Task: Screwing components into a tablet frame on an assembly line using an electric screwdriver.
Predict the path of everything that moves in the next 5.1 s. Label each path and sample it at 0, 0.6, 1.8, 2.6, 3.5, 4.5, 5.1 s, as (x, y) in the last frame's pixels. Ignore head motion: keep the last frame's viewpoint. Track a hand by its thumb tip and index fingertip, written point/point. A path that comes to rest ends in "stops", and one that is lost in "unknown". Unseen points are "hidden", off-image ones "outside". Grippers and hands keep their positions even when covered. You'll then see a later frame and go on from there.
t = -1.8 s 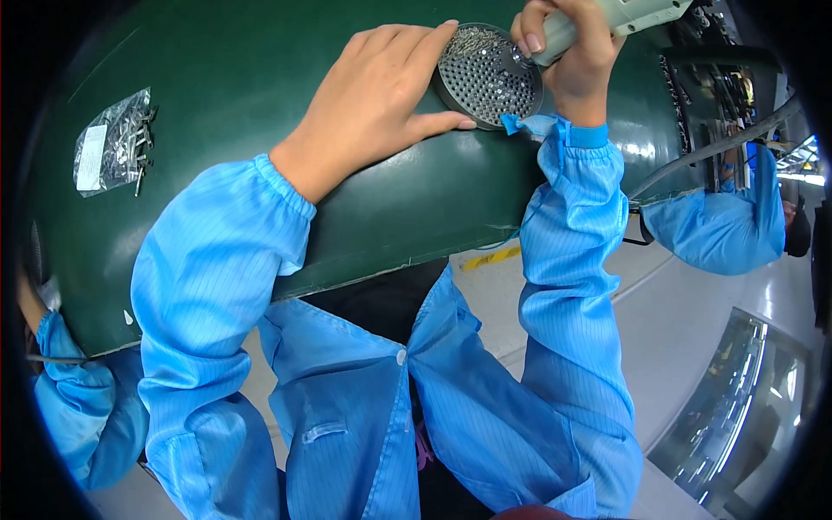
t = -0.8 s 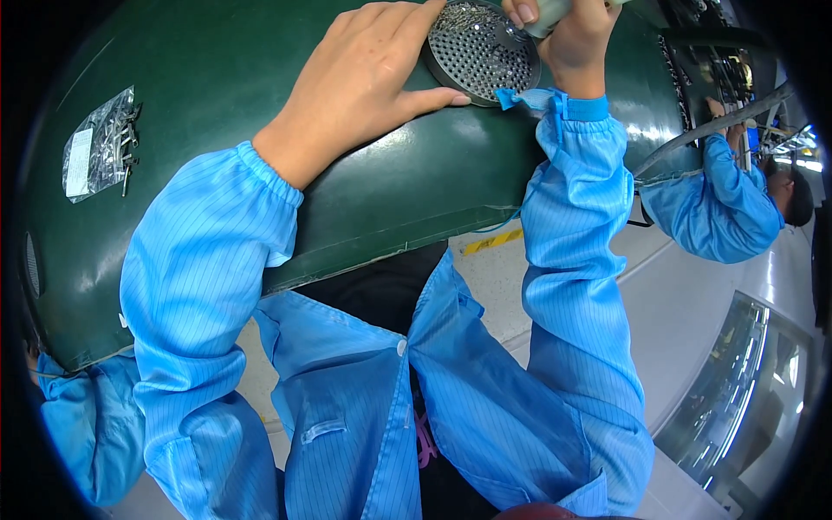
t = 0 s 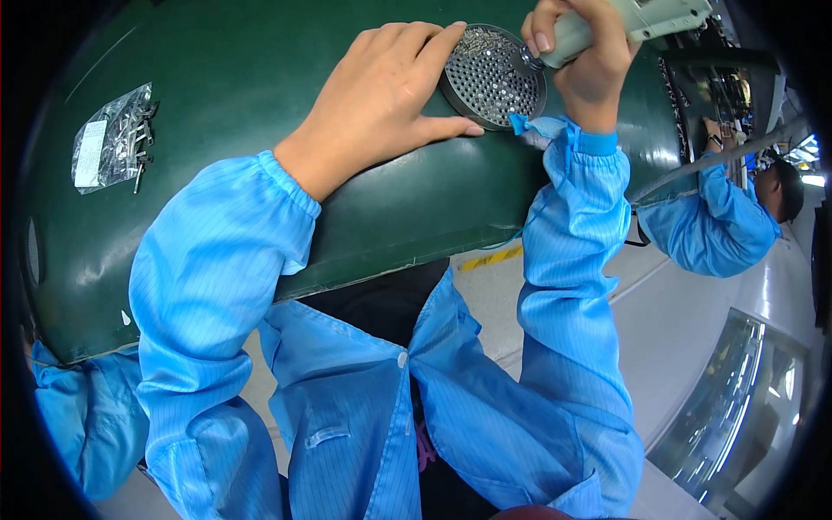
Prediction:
round perforated screw tray: (494, 77) (494, 77) (435, 145) (432, 124) (427, 158) (419, 112) (409, 107)
pale electric screwdriver: (618, 22) (602, 1) outside stops
left hand: (467, 120)/(467, 24) (474, 108)/(458, 20) (401, 220)/(421, 47) (354, 191)/(368, 27) (354, 191)/(373, 37) (331, 186)/(335, 41) (327, 178)/(334, 41)
right hand: outside outside (513, 123)/(540, 49) (418, 193)/(444, 63) (416, 209)/(455, 84) (387, 174)/(452, 59) (388, 167)/(448, 56)

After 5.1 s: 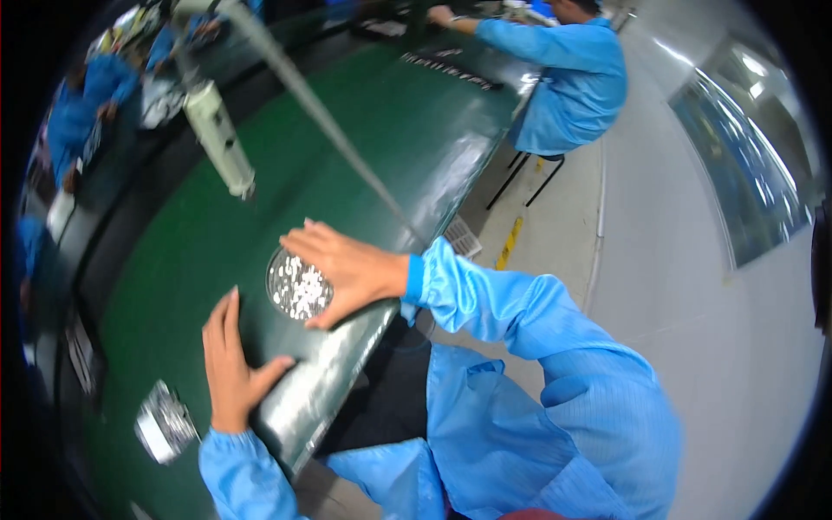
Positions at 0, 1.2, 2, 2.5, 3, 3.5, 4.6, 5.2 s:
round perforated screw tray: (300, 282) (317, 271) (328, 284) (323, 290) stops
right hand: (323, 321)/(291, 236) (349, 308)/(308, 212) (360, 311)/(317, 221) (354, 323)/(315, 232) (359, 321)/(312, 240) (367, 320)/(323, 222) (367, 322)/(328, 222) (377, 311)/(337, 234)

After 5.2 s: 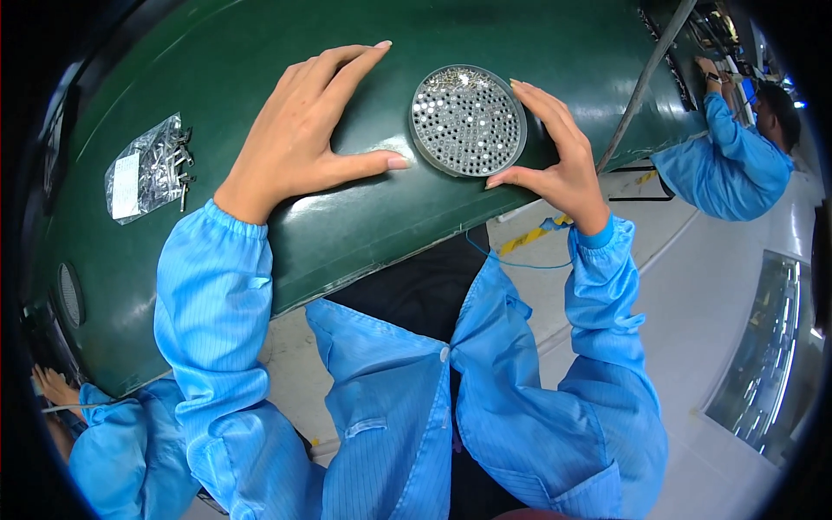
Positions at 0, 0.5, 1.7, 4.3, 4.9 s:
round perforated screw tray: (468, 121) (468, 121) (497, 90) (497, 79) (497, 79)
left hand: (390, 164)/(385, 47) (436, 173)/(420, 61) (486, 142)/(477, 41) unknown
right hand: (490, 185)/(518, 85) outside outside outside outside

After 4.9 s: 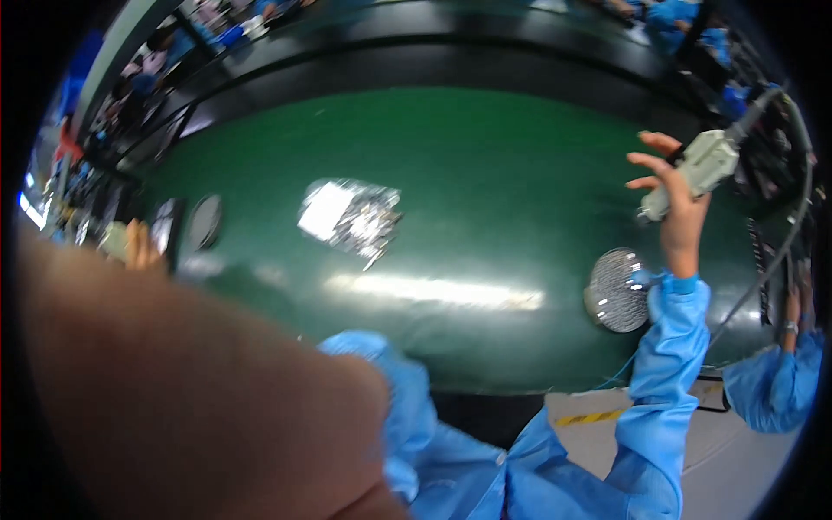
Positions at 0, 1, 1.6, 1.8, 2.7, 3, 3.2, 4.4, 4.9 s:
pale electric screwdriver: (692, 172) (680, 185) (687, 213) (705, 241) (688, 242) (703, 243) (715, 237) (645, 148) (704, 178)
right hand: (667, 160)/(663, 135) (674, 186)/(666, 182) (660, 211)/(657, 188) (677, 220)/(667, 201) (653, 213)/(649, 206) (649, 224)/(645, 213) (658, 219)/(652, 207) (631, 170)/(673, 122) (690, 188)/(728, 155)

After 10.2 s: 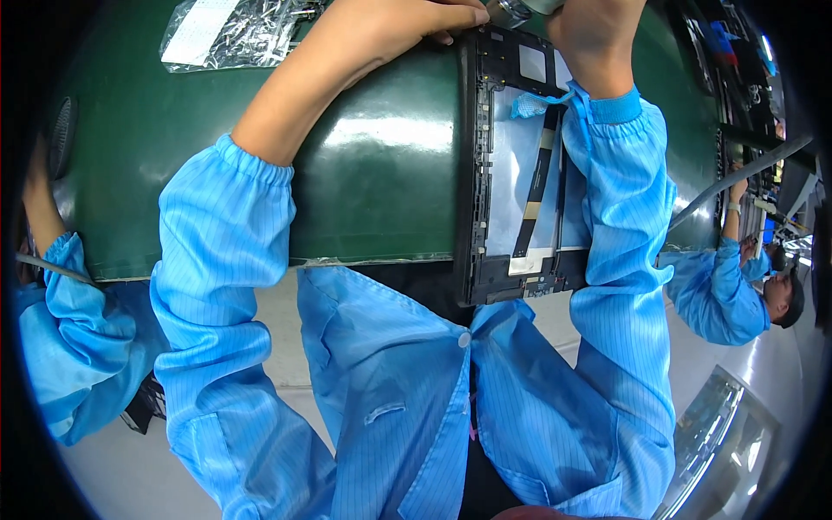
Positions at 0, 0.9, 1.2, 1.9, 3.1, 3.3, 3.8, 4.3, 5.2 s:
pale electric screwdriver: (526, 6) outside (751, 77) (750, 113) (732, 115) (728, 112) (730, 107) (731, 102) (726, 114)
black tablet frame with silver panel: (526, 169) (526, 169) (532, 168) outside hidden hidden hidden hidden hidden
black tablet frame with silver panel: hidden hidden hidden hidden (656, 16) (657, 16) outside (539, 201) (553, 203)
left hand: (480, 16)/(477, 22) (428, 267)/(427, 276) (446, 251)/(464, 245) outside (657, 21)/outside (663, 10)/outside outside (460, 225)/(422, 161) outside
right hand: outside outside (727, 29)/(714, 9) (735, 83)/(732, 72) (720, 109)/(746, 115) (716, 103)/(739, 107) (730, 86)/(727, 86) (714, 72)/(709, 65) (716, 76)/(709, 66)

